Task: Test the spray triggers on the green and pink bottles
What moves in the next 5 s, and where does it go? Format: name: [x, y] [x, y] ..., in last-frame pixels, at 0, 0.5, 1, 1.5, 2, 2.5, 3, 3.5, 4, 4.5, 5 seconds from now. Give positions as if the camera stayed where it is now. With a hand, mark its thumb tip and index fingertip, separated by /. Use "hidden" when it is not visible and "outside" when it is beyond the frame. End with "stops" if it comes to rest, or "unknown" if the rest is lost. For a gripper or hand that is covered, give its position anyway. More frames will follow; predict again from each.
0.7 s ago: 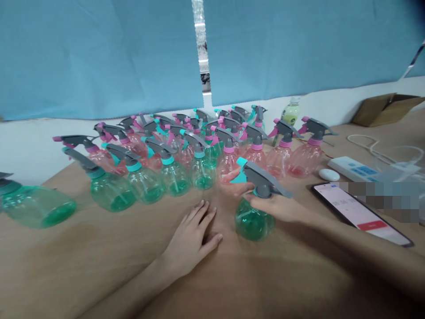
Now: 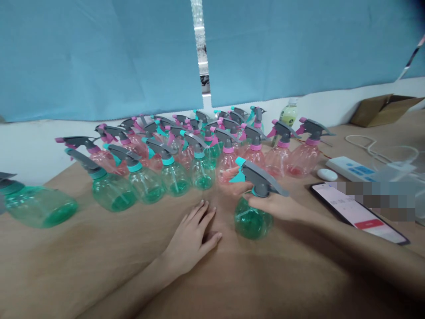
green spray bottle with teal collar: [253, 209] [252, 210] [252, 210] [253, 210] [252, 210] [253, 210] [231, 215] [123, 253] [48, 249] [71, 211] [78, 202]
green spray bottle with grey collar: [111, 185] [111, 185] [111, 185] [111, 185] [111, 185] [111, 185] [111, 185] [111, 185] [111, 185] [112, 195] [116, 192]
right hand: [249, 200]/[228, 175] [246, 198]/[229, 177] [243, 197]/[229, 176] [247, 197]/[230, 180] [246, 197]/[231, 180] [242, 196]/[232, 176] [219, 194]/[222, 175] [76, 257]/[90, 219] [33, 235]/[55, 215] [71, 172]/[97, 157] [82, 177]/[101, 169]

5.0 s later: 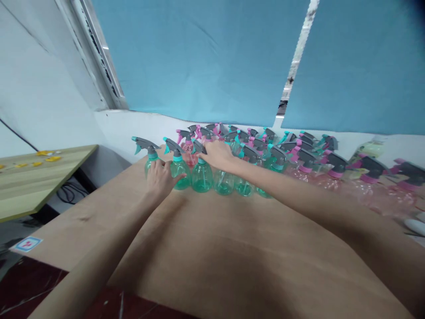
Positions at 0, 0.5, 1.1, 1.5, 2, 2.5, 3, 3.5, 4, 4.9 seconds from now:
green spray bottle with grey collar: [202, 172] [205, 185] [263, 214] [311, 230] [314, 220] [318, 217] stops
left hand: [183, 172]/[172, 163] [186, 178]/[176, 168] [272, 233]/[263, 200] [329, 252]/[317, 210] [315, 245]/[307, 207] [290, 231]/[285, 206] [290, 230]/[286, 207] [290, 231]/[285, 207] stops
right hand: [199, 154]/[205, 152] [203, 166]/[210, 166] [288, 205]/[287, 194] [337, 224]/[332, 189] [327, 203]/[319, 181] [328, 201]/[318, 183] [330, 201]/[324, 187] [328, 201]/[321, 186] unknown

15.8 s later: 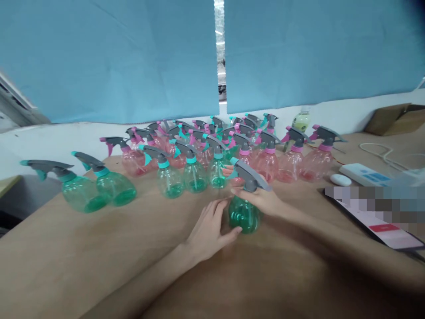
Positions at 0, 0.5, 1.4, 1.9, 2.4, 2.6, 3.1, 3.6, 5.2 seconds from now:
green spray bottle with grey collar: [244, 207] [182, 225] [135, 198] [141, 186] [142, 180] stops
pale green spray bottle with teal collar: [169, 177] [169, 177] [168, 182] [173, 180] [173, 189] [181, 196] [227, 206] [263, 209] [259, 200]
left hand: [238, 229]/[232, 202] [188, 237]/[175, 208] [139, 203]/[122, 186] [144, 188]/[130, 174] [142, 190]/[126, 175] [167, 210]/[157, 191] [234, 222]/[219, 192] [282, 227]/[264, 190] [240, 226]/[233, 204]
right hand: [234, 192]/[228, 168] [152, 211]/[154, 192] [144, 166]/[154, 155] [153, 162]/[164, 158] [152, 169]/[166, 169] [159, 177]/[174, 177] [226, 205]/[226, 188] [258, 196]/[250, 170] [256, 182]/[246, 173]

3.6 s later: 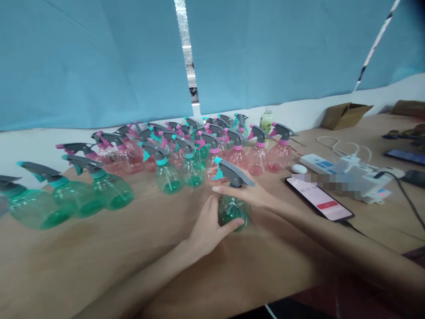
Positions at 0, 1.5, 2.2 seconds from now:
pale green spray bottle with teal collar: [233, 204] [230, 196] [230, 196]
left hand: [243, 218]/[227, 186] [212, 223]/[206, 202] [212, 223]/[207, 204]
right hand: [217, 191]/[212, 168] [221, 179]/[212, 172] [220, 180]/[208, 167]

